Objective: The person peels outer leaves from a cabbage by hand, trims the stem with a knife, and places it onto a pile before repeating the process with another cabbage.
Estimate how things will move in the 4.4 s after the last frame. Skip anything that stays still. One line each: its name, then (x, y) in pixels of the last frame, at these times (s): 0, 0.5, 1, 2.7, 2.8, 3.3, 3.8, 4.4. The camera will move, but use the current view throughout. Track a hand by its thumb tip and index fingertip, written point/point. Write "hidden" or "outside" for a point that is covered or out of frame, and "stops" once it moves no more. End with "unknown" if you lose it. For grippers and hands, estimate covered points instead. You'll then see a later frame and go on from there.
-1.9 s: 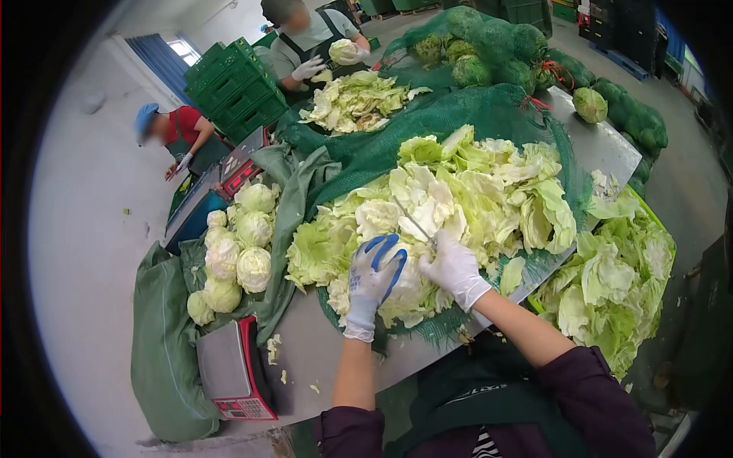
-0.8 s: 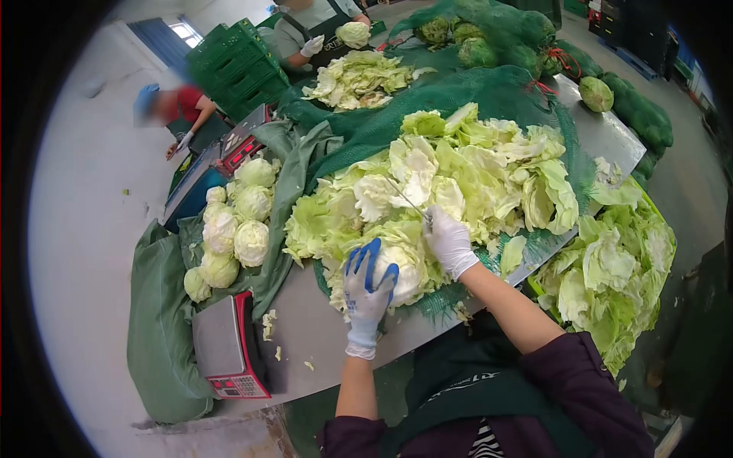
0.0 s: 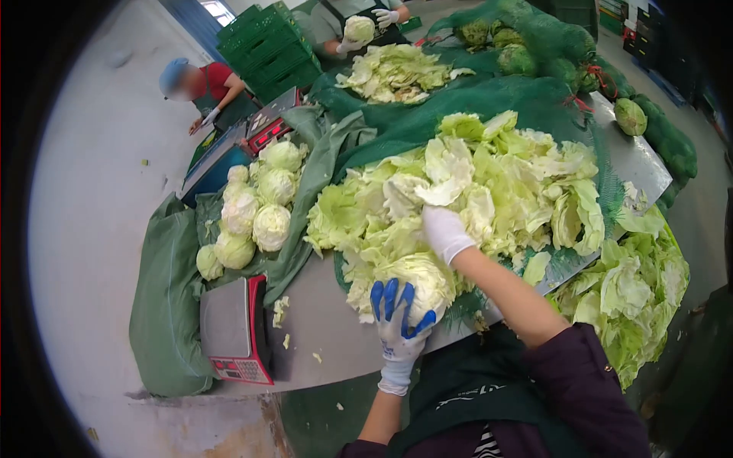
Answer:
pale white cabbage: (417, 289) (425, 296) (426, 293) (360, 258) (332, 240) (254, 160) stops
curved knife with wooden handle: (411, 239) (385, 256) (407, 234) (401, 230) (420, 226) (433, 214) (374, 242) (511, 212)
left hand: (430, 313)/(409, 288) (440, 315)/(415, 287) (449, 335)/(428, 305) (324, 274)/(346, 244) (288, 253)/(309, 224) (233, 178)/(241, 169) (397, 297)/(386, 262) (522, 284)/(513, 238)
right hand: (412, 237)/(428, 215) (393, 282)/(403, 248) (398, 249)/(410, 235) (395, 266)/(403, 268) (412, 262)/(416, 260) (424, 238)/(435, 231) (382, 261)/(393, 234) (507, 258)/(509, 240)

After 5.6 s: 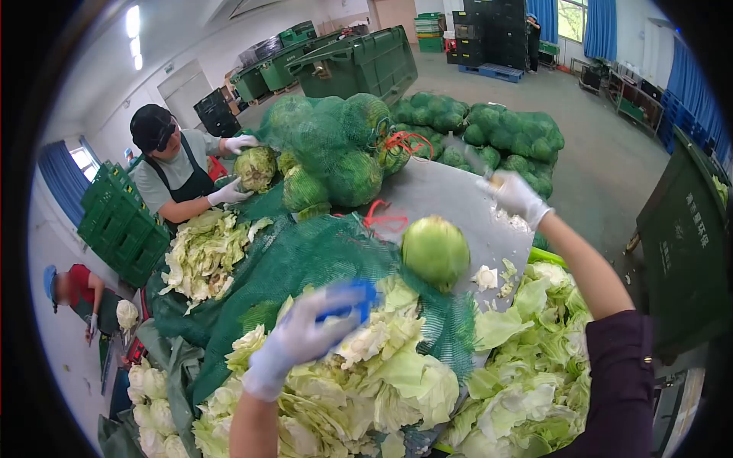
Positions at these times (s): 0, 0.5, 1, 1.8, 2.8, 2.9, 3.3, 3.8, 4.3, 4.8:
green cabbage: (435, 252) (457, 307) (295, 410) (283, 437) (283, 454) outside (282, 434) (286, 434) (293, 439) (306, 445)
curved knife with wooden handle: (481, 174) (492, 247) (222, 388) (327, 453) (309, 422) (309, 437) (250, 429) hidden hidden hidden
dark green outer cabbage leaf: hidden hidden hidden hidden hidden hidden hidden (288, 342) (332, 340) (332, 340)
left hand: (368, 323)/(378, 291) (450, 298)/(439, 272) outside/(248, 426) outside/(240, 443) outside outside outside/(234, 441) (266, 457)/(234, 438) outside/(250, 450) outside
right hand: (476, 186)/(489, 199) (476, 269)/(478, 271) (235, 446)/(254, 427) outside/(326, 441) (317, 445)/(321, 434) outside/(314, 451) (263, 440)/(266, 417) (295, 401)/(313, 384) (306, 404)/(321, 399) (281, 451)/(281, 421)

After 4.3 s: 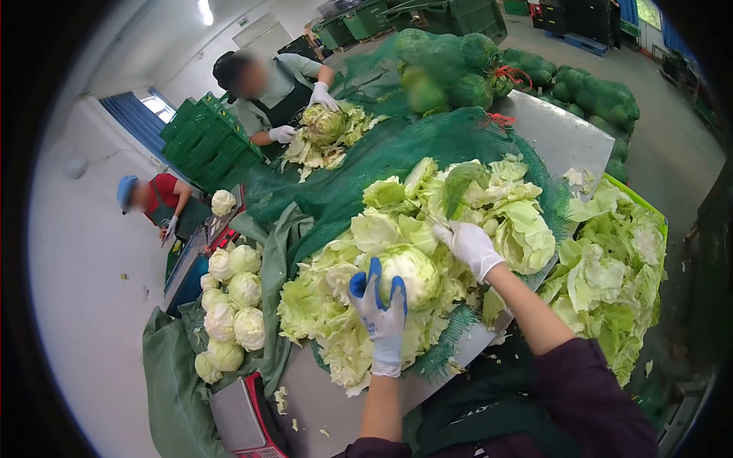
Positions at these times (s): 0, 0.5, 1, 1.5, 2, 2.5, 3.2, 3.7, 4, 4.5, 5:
green cabbage: (407, 278) (417, 286) (397, 273) (406, 269) (406, 275) (410, 263) (403, 267) (422, 233) (426, 229) (423, 249) (425, 248)
curved knife with wooden handle: hidden hidden (414, 257) hidden hidden hidden (429, 244) (439, 220) (430, 215) hidden hidden
left hand: (396, 284)/(375, 264) (412, 301)/(388, 271) (379, 281)/(361, 258) (410, 281)/(386, 248) (415, 307)/(393, 260) (413, 280)/(383, 250) (414, 293)/(380, 256) (430, 253)/(399, 214) (436, 238)/(404, 211) (419, 269)/(385, 236) (425, 267)/(395, 230)
right hand: (439, 226)/(446, 232) (406, 268)/(408, 246) (402, 293)/(433, 248) (452, 229)/(456, 221) (453, 214)/(464, 210) (445, 257)/(450, 236) (418, 266)/(438, 247) (456, 229)/(466, 194) (441, 222)/(447, 201) (459, 176)/(470, 186) (444, 226)/(453, 221)

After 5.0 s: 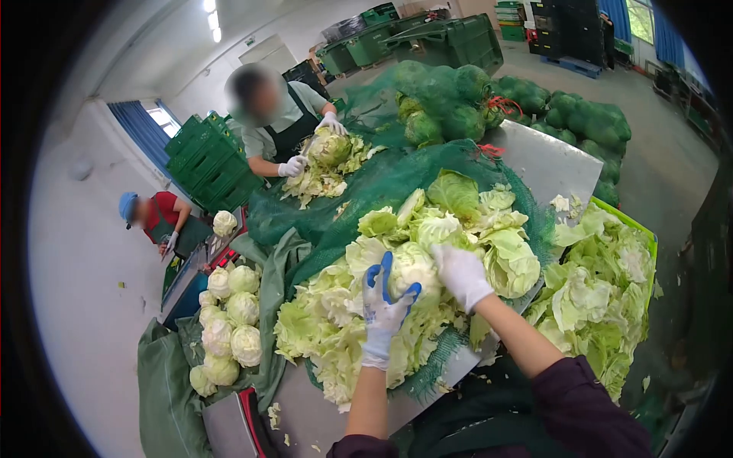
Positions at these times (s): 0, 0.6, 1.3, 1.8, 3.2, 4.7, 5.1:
green cabbage: (413, 274) (400, 288) (407, 294) (393, 286) (412, 281) (392, 291) (369, 281)
curved knife with wooden handle: hidden (457, 233) (441, 227) hidden hidden (448, 221) (404, 240)
left hand: (413, 291)/(386, 257) (403, 305)/(378, 265) (418, 320)/(378, 283) (388, 308)/(366, 272) (408, 297)/(383, 270) (380, 301)/(361, 274) (380, 306)/(333, 274)
right hand: (432, 254)/(441, 249) (444, 240)/(457, 231) (443, 231)/(454, 246) (440, 278)/(447, 273) (461, 225)/(467, 214) (422, 226)/(425, 229) (386, 264)/(402, 255)

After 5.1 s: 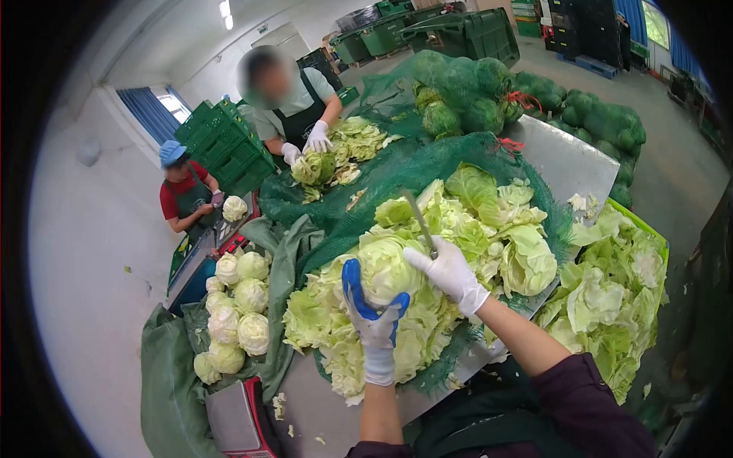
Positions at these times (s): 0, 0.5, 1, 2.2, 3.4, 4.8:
green cabbage: (387, 273) (357, 284) (368, 295) (357, 297) (383, 303) (377, 312)
curved knife with wooden handle: (425, 231) (416, 233) (408, 235) (379, 270) hidden (457, 226)
left hand: (397, 299)/(350, 263) (343, 309)/(321, 284) (371, 328)/(327, 293) (323, 336)/(342, 302) (334, 332)/(359, 300) (329, 343)/(364, 306)
right hand: (407, 255)/(421, 246) (437, 218)/(454, 192) (399, 258)/(404, 265) (369, 312)/(374, 269) (393, 335)/(398, 282) (430, 240)/(420, 243)

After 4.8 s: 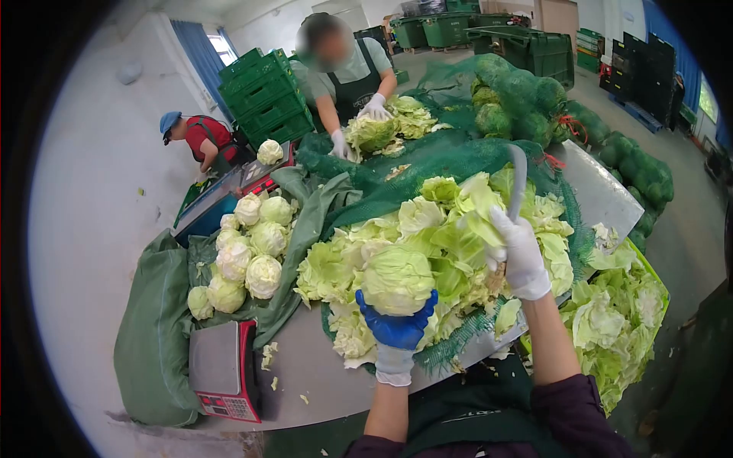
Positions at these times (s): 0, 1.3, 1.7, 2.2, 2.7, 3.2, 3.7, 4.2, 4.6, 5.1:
green cabbage: (397, 281) (250, 222) stops
curved knife with wooden handle: (514, 206) (480, 249) (396, 288) (270, 356) (276, 363) (276, 363) (276, 363) (276, 363) (276, 363) hidden
green mesh sheet holding cabbage leaves: (441, 245) (441, 245) (441, 245) (441, 245) (441, 245) (437, 256) (439, 263) (437, 260) (437, 259) (440, 226)
left hand: (356, 293)/(398, 266) (268, 233)/(269, 219) (386, 348)/(373, 306) (279, 369)/(260, 361) (374, 369)/(352, 349) (349, 368)/(331, 356) (365, 364)/(370, 360) (359, 383)/(355, 381) (365, 368)/(362, 359) (367, 194)/(369, 182)
right hand: (493, 210)/(476, 214) (467, 272)/(469, 255) (372, 313)/(376, 275) (508, 328)/(512, 323) (580, 291)/(585, 296) (568, 265)/(572, 270) (574, 271)/(572, 272) (582, 267)/(577, 267) (581, 260)/(579, 257) (495, 170)/(487, 164)

